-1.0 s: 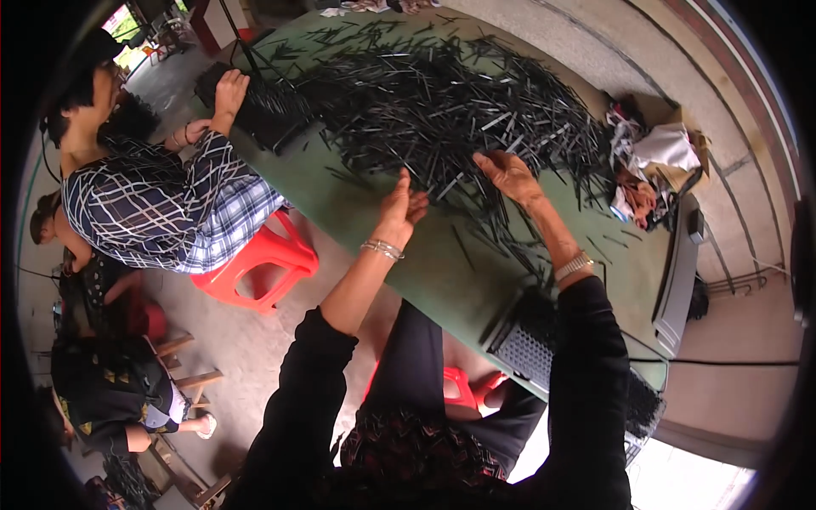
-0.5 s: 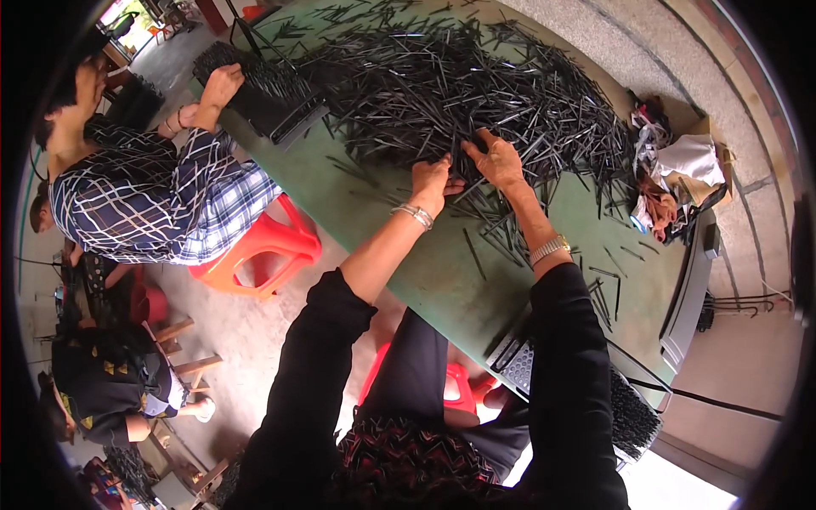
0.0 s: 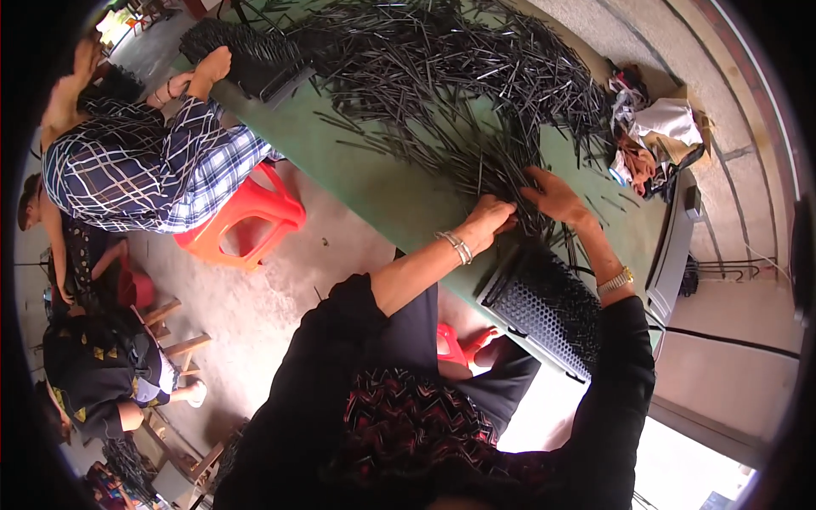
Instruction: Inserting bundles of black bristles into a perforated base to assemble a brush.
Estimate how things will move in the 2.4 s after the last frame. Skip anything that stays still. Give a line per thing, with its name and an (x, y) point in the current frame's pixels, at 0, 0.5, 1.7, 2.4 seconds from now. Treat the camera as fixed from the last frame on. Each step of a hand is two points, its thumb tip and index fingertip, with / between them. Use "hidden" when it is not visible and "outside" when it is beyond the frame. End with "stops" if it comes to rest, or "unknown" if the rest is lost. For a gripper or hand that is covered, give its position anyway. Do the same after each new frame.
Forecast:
bundle of black bristles: (518, 198) (507, 205) (519, 186) (484, 140)
left hand: (514, 202)/(513, 207) (490, 179)/(487, 189) (508, 127)/(513, 134) (503, 129)/(499, 133)
right hand: (521, 188)/(526, 170) (494, 177)/(505, 171) (539, 175)/(534, 175) (544, 194)/(554, 195)

